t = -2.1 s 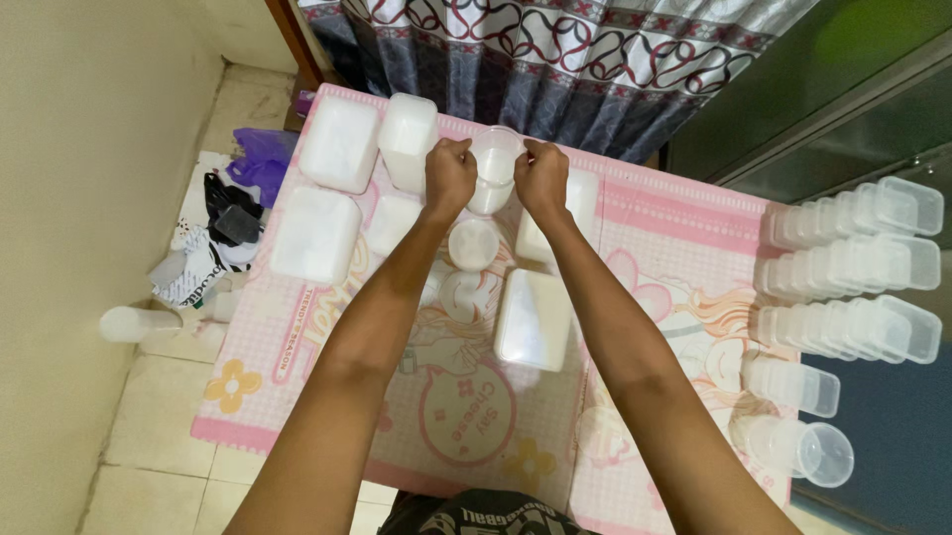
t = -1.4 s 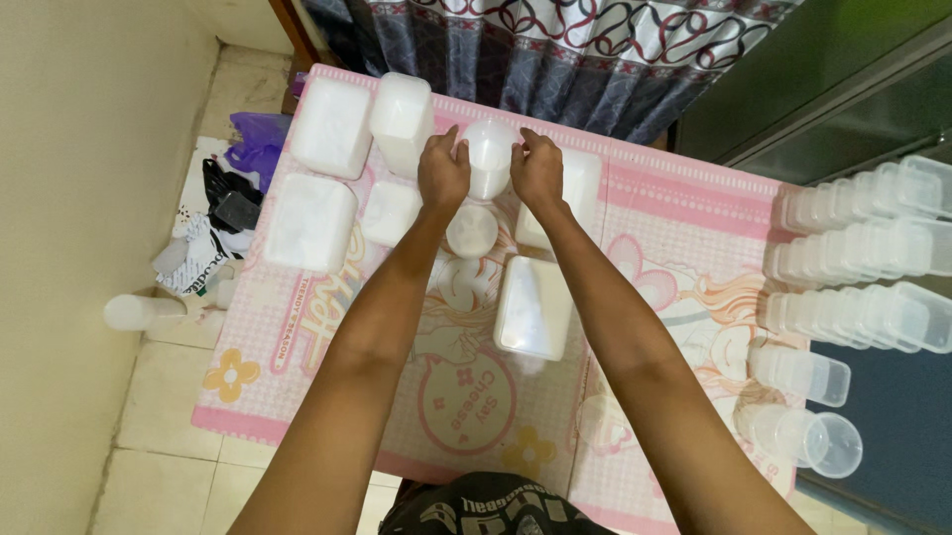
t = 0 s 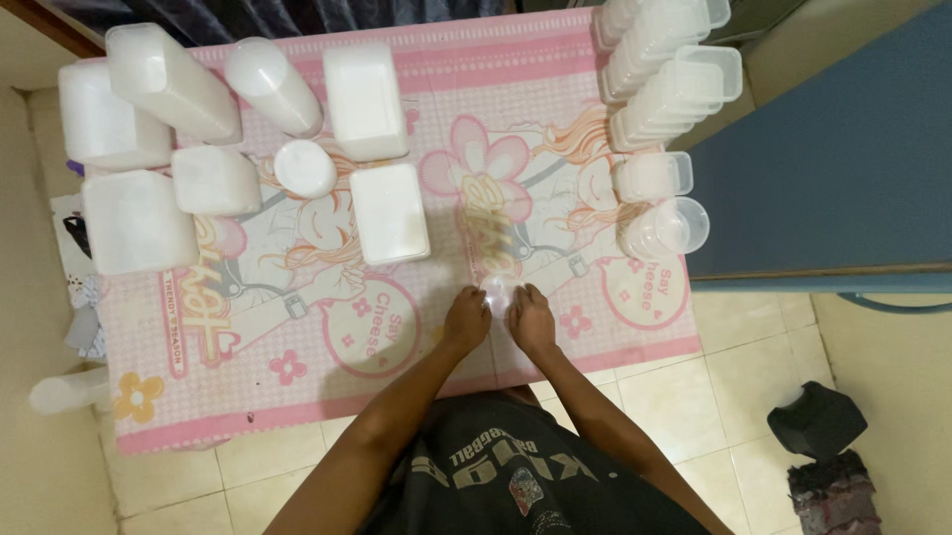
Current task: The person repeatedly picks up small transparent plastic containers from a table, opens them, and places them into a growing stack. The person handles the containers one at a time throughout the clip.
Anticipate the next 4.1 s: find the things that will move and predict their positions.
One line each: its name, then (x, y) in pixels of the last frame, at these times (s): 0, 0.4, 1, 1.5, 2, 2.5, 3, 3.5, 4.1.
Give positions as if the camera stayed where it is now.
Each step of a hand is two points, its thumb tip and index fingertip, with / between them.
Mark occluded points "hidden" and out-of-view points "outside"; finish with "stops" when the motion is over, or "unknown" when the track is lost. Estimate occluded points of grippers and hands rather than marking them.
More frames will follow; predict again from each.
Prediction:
round clear plastic lid: (498, 294) (501, 293) (425, 267) (334, 227) (301, 171) stops
left hand: (486, 306)/(485, 296) (481, 302)/(480, 285) (397, 274)/(392, 260) (310, 240)/(302, 227) (287, 181)/(276, 171) (289, 184)/(278, 173) (304, 215)/(292, 203) (414, 271)/(407, 254) (591, 273)/(590, 248)
right hand: (514, 306)/(519, 286) (521, 293)/(524, 278) (453, 256)/(454, 247) (363, 220)/(364, 208) (320, 172)/(323, 152) (319, 172)/(325, 161) (316, 195)/(323, 171) (477, 261)/(487, 238) (623, 288)/(647, 272)

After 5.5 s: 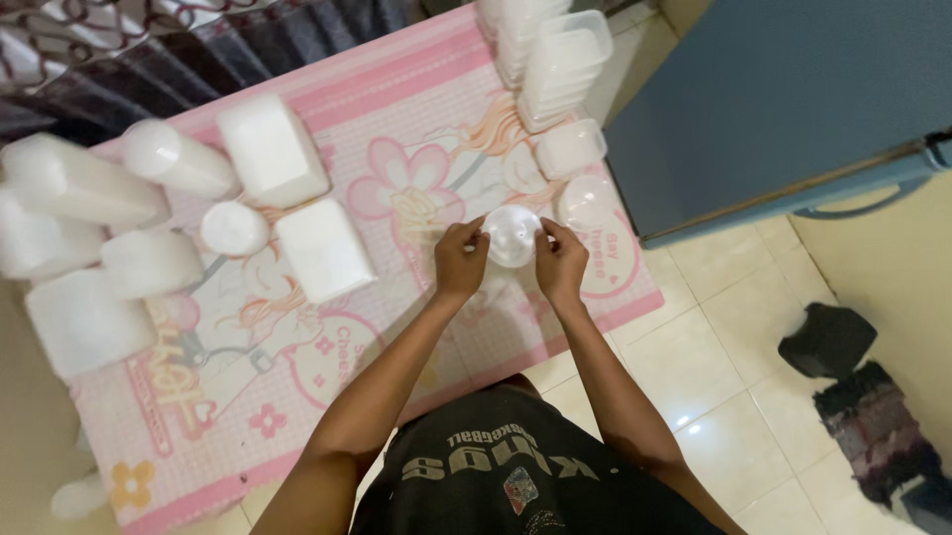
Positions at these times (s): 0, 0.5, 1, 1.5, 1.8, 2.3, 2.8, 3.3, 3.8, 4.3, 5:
small round clear plastic cup: (512, 241) (402, 274) (372, 272) (360, 271) (357, 274) (357, 279) (372, 289) (393, 297) (396, 324) (393, 329) (387, 328)
round clear plastic lid: (512, 235) (398, 271) (386, 266) (374, 265) (370, 268) (373, 271) (405, 271) (435, 282) (461, 289) (444, 305) (434, 297)
left hand: (486, 236)/(484, 217) (375, 282)/(366, 266) (358, 275)/(331, 250) (354, 276)/(333, 253) (348, 277)/(328, 255) (338, 276)/(324, 259) (365, 294)/(346, 280) (376, 308)/(368, 298) (373, 318)/(372, 313) (379, 326)/(365, 316) (381, 345)/(366, 325)
right hand: (540, 231)/(542, 220) (424, 258)/(423, 244) (406, 264)/(393, 259) (371, 293)/(363, 236) (369, 292)/(360, 240) (374, 283)/(368, 238) (416, 272)/(399, 239) (440, 281)/(433, 264) (458, 291)/(468, 277) (437, 299)/(442, 274) (412, 326)/(401, 303)

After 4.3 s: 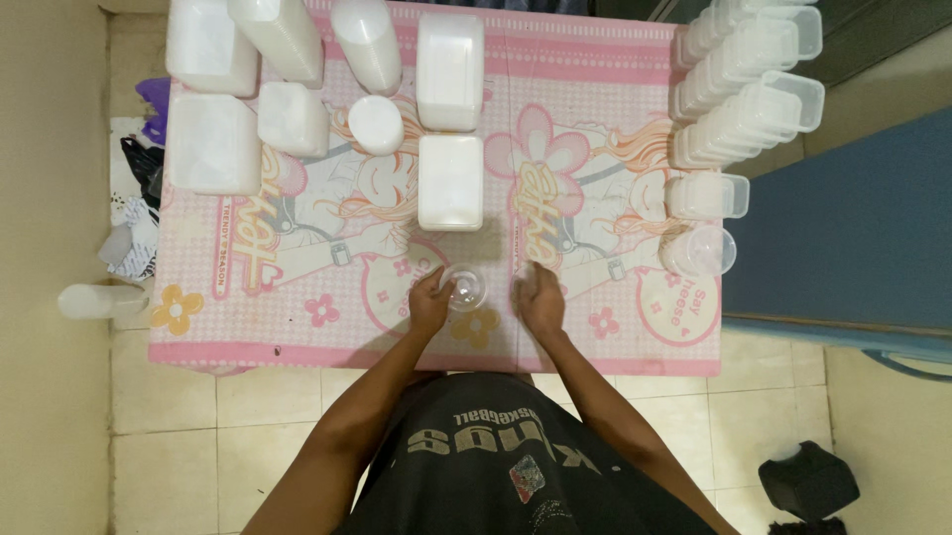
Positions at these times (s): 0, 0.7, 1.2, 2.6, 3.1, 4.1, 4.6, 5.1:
small round clear plastic cup: (464, 290) (463, 286) (458, 290) (356, 14) (359, 28) stops
left hand: (453, 281)/(442, 266) (449, 299)/(443, 274) (439, 299)/(438, 275) (325, 23)/outside (331, 33)/(330, 12) (466, 259)/(466, 244) (516, 293)/(517, 279) (504, 294)/(512, 278)
right hand: (520, 281)/(535, 261) (485, 295)/(485, 270) (479, 296)/(478, 271) (380, 16)/outside (384, 26)/(380, 4) (515, 255)/(519, 235) (546, 296)/(554, 277) (548, 295)/(548, 283)

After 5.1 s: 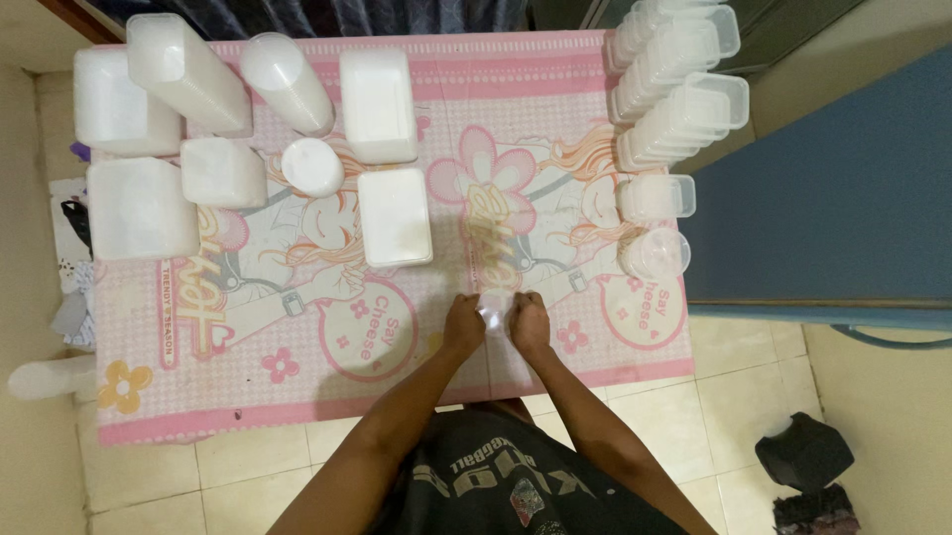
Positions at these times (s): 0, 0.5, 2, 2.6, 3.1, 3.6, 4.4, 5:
round clear plastic lid: (495, 311) (473, 280) (312, 163) (314, 167) (306, 168) stops
left hand: (473, 312)/(478, 295) (448, 282)/(445, 265) (308, 180)/(292, 165) (304, 182)/(290, 168) (316, 212)/(299, 194) (392, 279)/(384, 261) (572, 284)/(573, 263) (635, 261)/(637, 241)
right hand: (517, 307)/(515, 295) (502, 274)/(502, 266) (322, 174)/(331, 157) (320, 179)/(333, 167) (326, 199)/(332, 175) (446, 269)/(452, 248) (608, 301)/(628, 288) (662, 279)/(684, 270)

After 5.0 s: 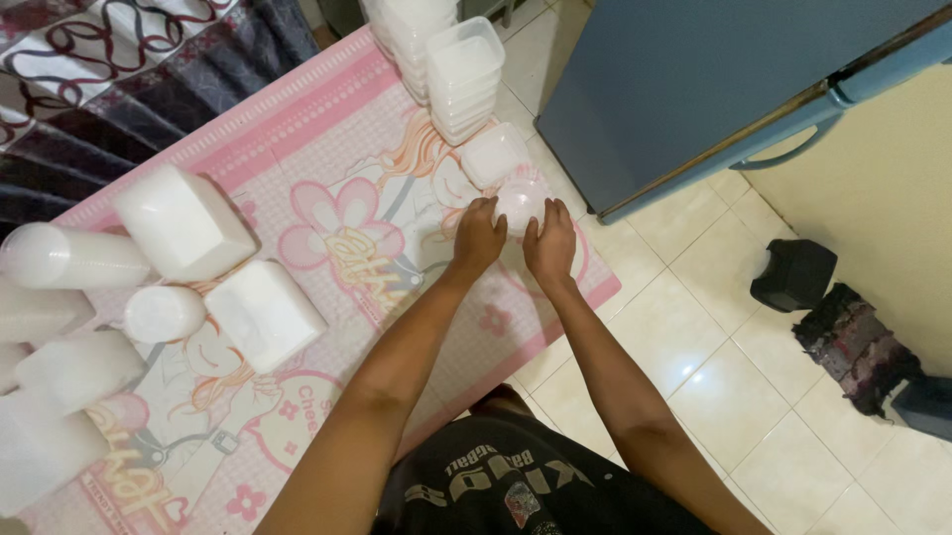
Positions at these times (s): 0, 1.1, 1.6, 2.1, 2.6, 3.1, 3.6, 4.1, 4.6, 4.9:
small round clear plastic cup: (519, 208) (417, 295) (349, 331) (331, 332) (314, 332) (315, 339) (313, 339) (312, 351) (355, 368) (358, 365)
round clear plastic lid: (522, 202) (417, 288) (353, 322) (358, 313) (345, 309) (348, 315) (351, 312) (363, 311) (404, 332) (417, 315)
left hand: (503, 217)/(496, 197) (390, 302)/(383, 286) (321, 349)/(309, 334) (314, 346)/(284, 323) (313, 350)/(286, 325) (311, 354)/(286, 333) (310, 354)/(281, 333) (310, 359)/(279, 346) (349, 378)/(335, 369) (338, 374)/(333, 365)
right hand: (534, 220)/(549, 200) (435, 280)/(437, 272) (367, 312)/(369, 302) (358, 314)/(348, 319) (325, 348)/(311, 301) (326, 352)/(311, 309) (329, 350)/(310, 309) (348, 332)/(323, 296) (391, 345)/(372, 325) (404, 322)/(398, 310)

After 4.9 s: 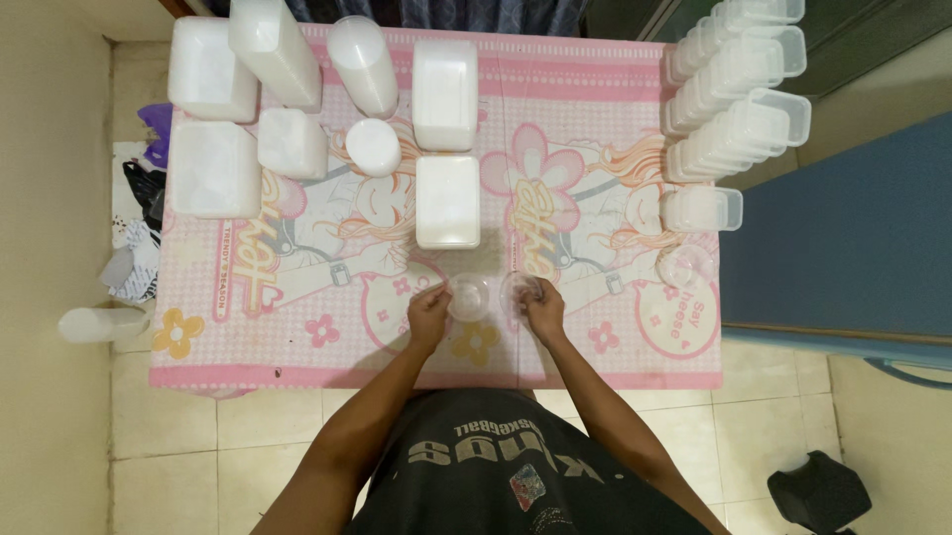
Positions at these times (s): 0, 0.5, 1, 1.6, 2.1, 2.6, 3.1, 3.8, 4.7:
small round clear plastic cup: (469, 297) (468, 298) (467, 297) (439, 278) (400, 236) (347, 81) (350, 57) stops
left hand: (450, 292)/(447, 283) (450, 295)/(442, 282) (448, 305)/(448, 288) (418, 291)/(412, 271) (378, 250)/(372, 229) (316, 89)/(310, 69) (319, 58)/(314, 43) (325, 97)/(313, 78) (488, 306)/(488, 292)
right hand: (526, 291)/(525, 279) (519, 286)/(537, 270) (484, 304)/(484, 283) (457, 280)/(454, 258) (417, 234)/(416, 212) (369, 72)/(364, 49) (361, 52)/(363, 24) (384, 89)/(389, 64) (517, 305)/(525, 281)

